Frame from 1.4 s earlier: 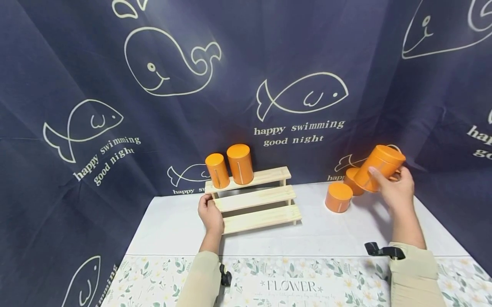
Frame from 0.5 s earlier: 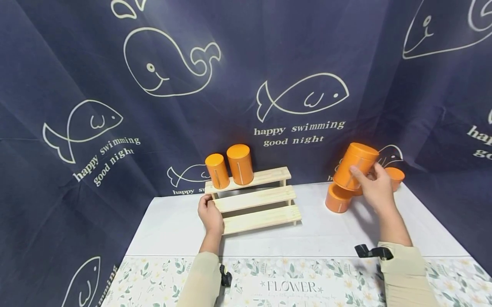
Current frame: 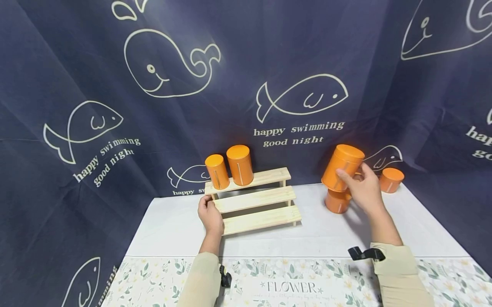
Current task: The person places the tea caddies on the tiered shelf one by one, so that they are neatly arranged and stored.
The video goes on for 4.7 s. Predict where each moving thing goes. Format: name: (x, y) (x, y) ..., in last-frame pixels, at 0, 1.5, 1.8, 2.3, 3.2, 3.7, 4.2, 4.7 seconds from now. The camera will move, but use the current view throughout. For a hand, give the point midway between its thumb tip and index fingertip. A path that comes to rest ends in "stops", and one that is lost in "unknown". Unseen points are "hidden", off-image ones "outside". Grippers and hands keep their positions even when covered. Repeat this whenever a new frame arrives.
tall orange tea caddy: (342, 168) (292, 169) (284, 171) (273, 169) (267, 162) stops
right hand: (349, 168) (300, 168) (291, 169) (281, 167) (277, 164) (278, 165) (277, 164) (281, 167)

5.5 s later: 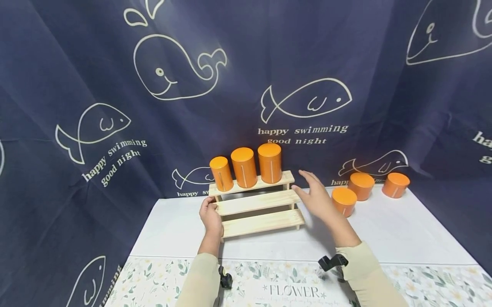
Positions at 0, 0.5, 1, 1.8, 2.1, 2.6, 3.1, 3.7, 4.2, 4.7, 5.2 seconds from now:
short orange tea caddy: (344, 202) (342, 202) (340, 202) (340, 201) (338, 200) (331, 194) (319, 192) (309, 190) (300, 189) (292, 191) (285, 192)
right hand: (302, 178) (327, 183) (343, 192) (349, 196) (347, 193) (335, 187) (323, 185) (314, 182) (305, 182) (298, 184) (290, 186)

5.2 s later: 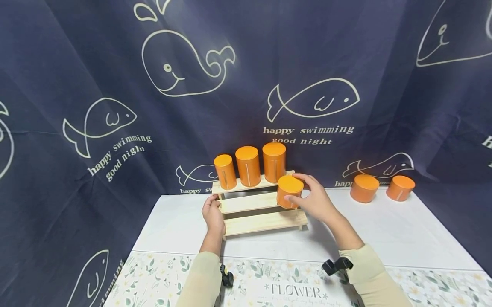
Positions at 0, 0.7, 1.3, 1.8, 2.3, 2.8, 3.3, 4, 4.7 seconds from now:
short orange tea caddy: (290, 192) (279, 194) (270, 198) (262, 201) (253, 203) (243, 201) (237, 202) (234, 200) (231, 200)
right hand: (294, 186) (284, 188) (274, 195) (267, 199) (259, 201) (249, 199) (243, 199) (243, 197) (240, 200)

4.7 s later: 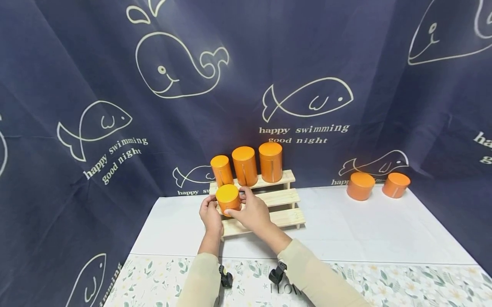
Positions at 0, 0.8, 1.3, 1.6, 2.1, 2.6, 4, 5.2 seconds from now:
right hand: (237, 200) (240, 203) (252, 202) (263, 198) (276, 196) (296, 185) (345, 173) (372, 181)

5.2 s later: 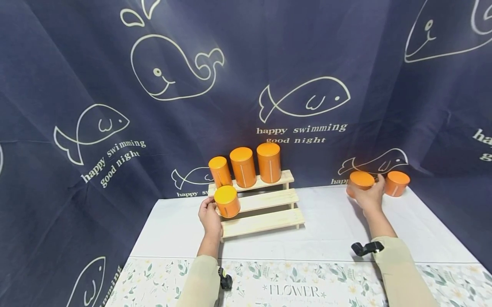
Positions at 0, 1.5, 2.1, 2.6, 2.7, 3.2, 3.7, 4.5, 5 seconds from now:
short orange tea caddy: (360, 185) (354, 176) (347, 172) (335, 173) (332, 174) (323, 178) (318, 183) (300, 187) (293, 188)
right hand: (371, 180) (362, 170) (359, 165) (345, 165) (341, 166) (327, 172) (322, 175) (304, 181) (299, 183)

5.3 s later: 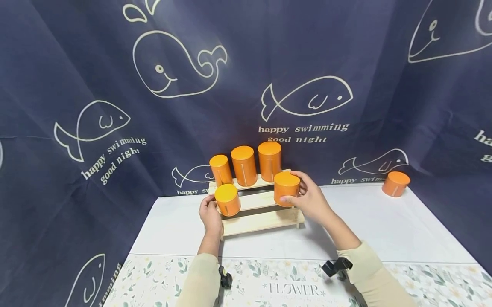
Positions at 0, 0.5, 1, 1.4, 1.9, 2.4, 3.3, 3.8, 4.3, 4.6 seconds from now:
short orange tea caddy: (286, 189) (275, 191) (265, 193) (258, 196) stops
right hand: (291, 185) (281, 188) (273, 190) (265, 193) (263, 195) (264, 193) (277, 196) (292, 191) (313, 178) (328, 173)

